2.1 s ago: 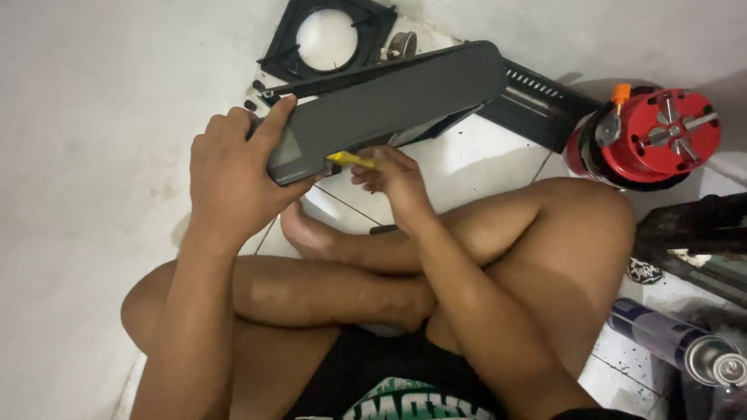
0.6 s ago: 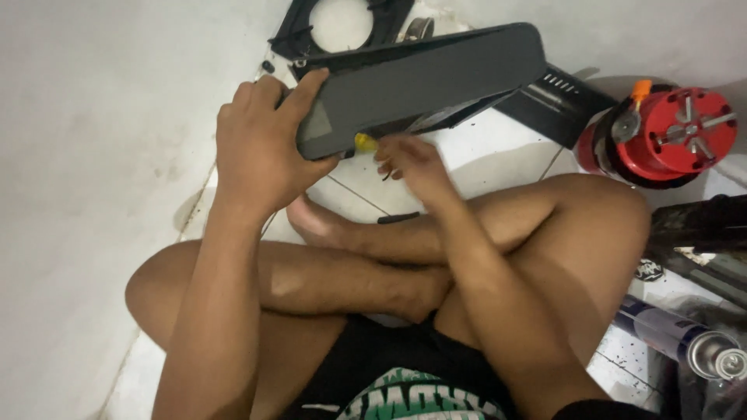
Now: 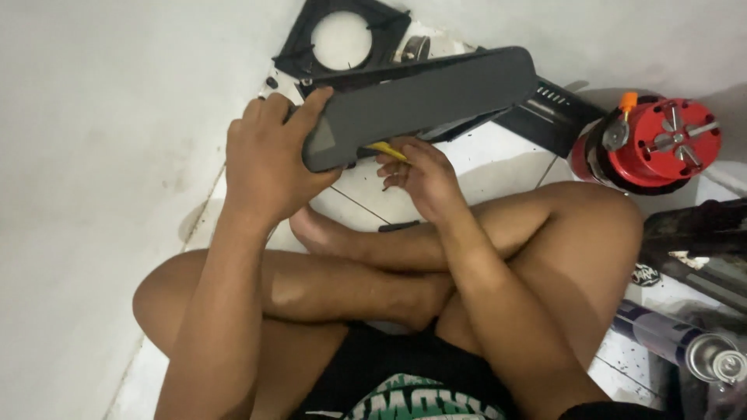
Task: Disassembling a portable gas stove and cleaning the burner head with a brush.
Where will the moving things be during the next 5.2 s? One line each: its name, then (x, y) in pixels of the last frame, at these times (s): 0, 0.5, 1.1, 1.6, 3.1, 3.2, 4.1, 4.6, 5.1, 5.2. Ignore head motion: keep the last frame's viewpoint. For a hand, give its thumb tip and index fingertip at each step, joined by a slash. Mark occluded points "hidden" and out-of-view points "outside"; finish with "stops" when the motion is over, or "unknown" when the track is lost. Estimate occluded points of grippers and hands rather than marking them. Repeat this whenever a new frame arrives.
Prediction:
yellow brush with red tip: (390, 150) (382, 158) (362, 168) (381, 164) (367, 193) (364, 184) (362, 197) (372, 221) (376, 199) (378, 188)
left hand: (334, 159)/(326, 90) (338, 159)/(325, 92) (339, 165)/(322, 93) (334, 165)/(321, 95) (339, 167)/(331, 94) (338, 166)/(328, 91) (343, 163)/(329, 93) (346, 163)/(329, 81) (341, 155)/(327, 71) (345, 164)/(336, 87)
right hand: (409, 151)/(392, 143) (404, 157)/(392, 153) (377, 172)/(371, 166) (374, 169)/(366, 148) (359, 194)/(349, 174) (360, 195)/(355, 180) (354, 209)/(349, 192) (368, 230)/(365, 227) (380, 256)/(381, 228) (414, 260)/(416, 242)

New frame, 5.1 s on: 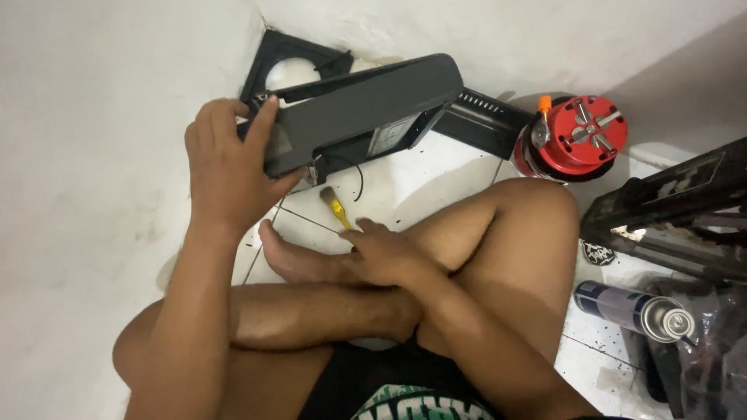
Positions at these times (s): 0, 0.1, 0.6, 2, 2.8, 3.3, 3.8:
red camping stove with metal petal windshield: (580, 136) (580, 136) (576, 126) (381, 238) (381, 215) (406, 222) (393, 221)
left hand: (298, 172)/(275, 101) (302, 180)/(283, 113) (298, 190)/(254, 145) (401, 266)/(338, 200) (377, 254)/(343, 197) (391, 296)/(344, 198) (352, 252)/(340, 192)
right hand: (348, 263)/(347, 239) (374, 257)/(377, 244) (555, 157)/(600, 95) (409, 166)/(374, 199) (402, 160)/(371, 176) (444, 175)/(409, 173) (455, 183)/(427, 175)

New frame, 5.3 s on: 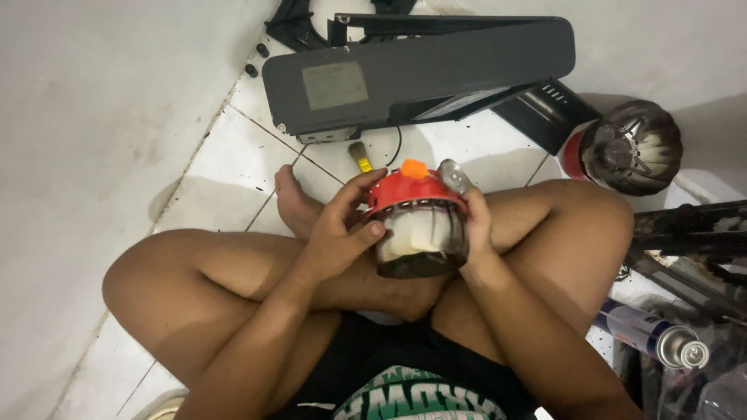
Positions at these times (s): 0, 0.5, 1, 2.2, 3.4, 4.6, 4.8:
red camping stove with metal petal windshield: (418, 222) (421, 221) (407, 212) (395, 224) (420, 217) (340, 194) (369, 207)
left hand: (387, 228)/(383, 174) (391, 236)/(384, 171) (395, 284)/(362, 164) (381, 237)/(378, 175) (288, 195)/(371, 166) (277, 204)/(312, 189) (278, 209)/(310, 194)
right hand: (458, 181)/(436, 179) (454, 177)/(424, 171) (452, 179)/(414, 170) (446, 174)/(434, 184) (466, 164)/(442, 163) (400, 241)/(406, 187) (410, 212)/(425, 171)

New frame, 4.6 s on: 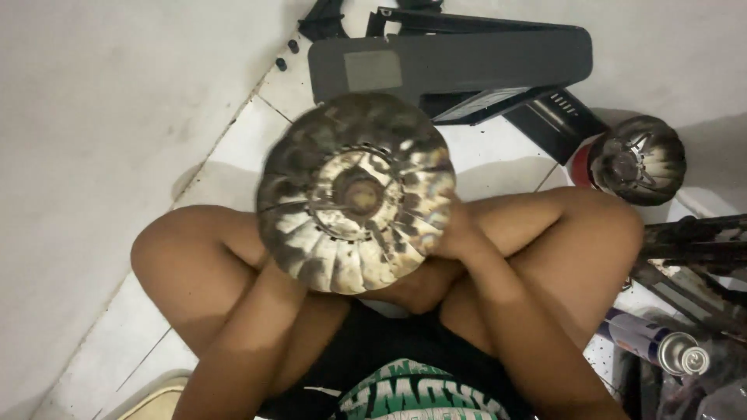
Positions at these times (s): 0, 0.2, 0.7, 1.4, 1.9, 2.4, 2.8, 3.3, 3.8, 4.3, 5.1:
yellow brush with red tip: hidden hidden (499, 173) (479, 173) (487, 167) (489, 180) (473, 183) (448, 197) (472, 182) (452, 209) (412, 214)
red camping stove with metal petal windshield: (357, 194) (383, 210) (401, 227) (401, 212) (390, 205) (395, 208) (396, 212) (387, 195) (393, 205) (384, 194) (388, 198)
left hand: (297, 199)/(329, 188) (296, 204)/(327, 193) (336, 183)/(363, 174) (368, 177)/(384, 168) (368, 177)/(401, 179) (352, 171)/(386, 175) (353, 166)/(390, 174) (347, 154)/(381, 164) (347, 162)/(380, 174) (317, 185)/(345, 191) (343, 165)/(377, 176)
right hand: (412, 244)/(421, 192) (424, 216)/(442, 178) (468, 154)/(471, 172) (472, 175)/(470, 182) (491, 173)/(478, 180) (488, 201)/(494, 199) (474, 190)/(466, 196) (462, 190)/(448, 202) (512, 183)/(488, 189) (501, 195)/(471, 205) (414, 248)/(419, 222)

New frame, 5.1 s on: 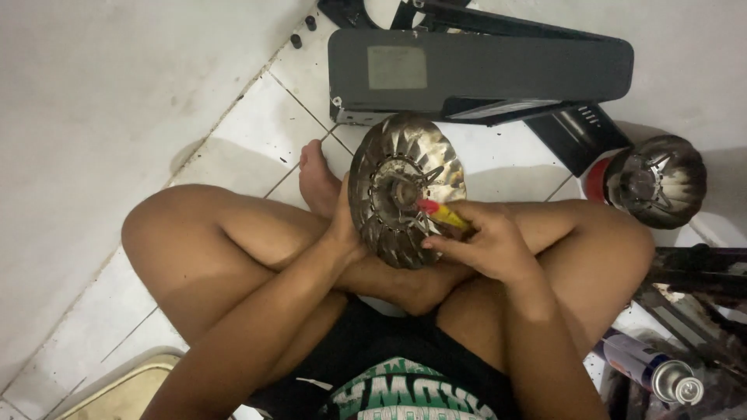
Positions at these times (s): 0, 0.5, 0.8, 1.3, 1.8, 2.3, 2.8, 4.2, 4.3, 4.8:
yellow brush with red tip: (449, 217) (434, 217) (434, 216) (454, 206) (466, 207) (517, 194) (489, 216) (496, 206) (501, 209) (575, 205)
red camping stove with metal petal windshield: (405, 191) (405, 188) (406, 188) (414, 199) (418, 202) (408, 194) (413, 190) (416, 199) (417, 196) (412, 223)
left hand: (363, 153)/(395, 168) (362, 150)/(398, 167) (366, 153)/(399, 169) (383, 158)/(402, 174) (394, 157)/(412, 173) (368, 159)/(402, 163) (370, 152)/(401, 174) (376, 153)/(417, 178) (374, 149)/(413, 178) (363, 147)/(411, 168)
right hand: (428, 247)/(436, 220) (418, 224)/(418, 215) (419, 226)/(417, 217) (431, 206)/(440, 208) (436, 205)/(446, 186) (504, 195)/(491, 190) (458, 208)/(472, 218) (479, 186)/(487, 202) (488, 192)/(497, 207) (622, 171)/(586, 192)

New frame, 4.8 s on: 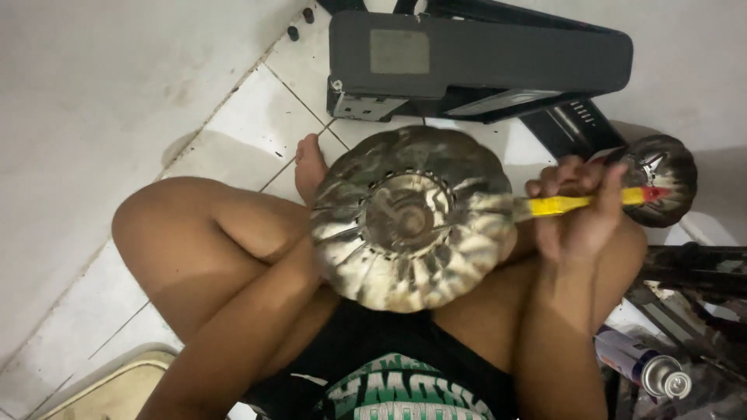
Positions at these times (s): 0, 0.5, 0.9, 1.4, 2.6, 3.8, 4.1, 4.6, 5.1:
yellow brush with red tip: (578, 202) (531, 226) (515, 226) (523, 213) (485, 222) (486, 184) (488, 182) stops
red camping stove with metal petal windshield: (413, 218) (410, 228) (405, 229) (391, 220) (402, 205) (407, 210) (409, 210) (413, 207) (418, 204)
left hand: (365, 140)/(412, 162) (366, 145)/(413, 164) (367, 157)/(415, 172) (372, 157)/(414, 174) (347, 148)/(398, 170) (362, 159)/(409, 169) (360, 155)/(408, 169) (372, 148)/(413, 164) (376, 147)/(409, 164)
right hand: (625, 168)/(589, 189) (524, 218)/(480, 175) (497, 211)/(450, 195) (504, 194)/(492, 161) (458, 231)/(448, 212) (477, 182)/(447, 175) (474, 181)/(447, 177) (475, 174)/(446, 178) (477, 171)/(455, 179)

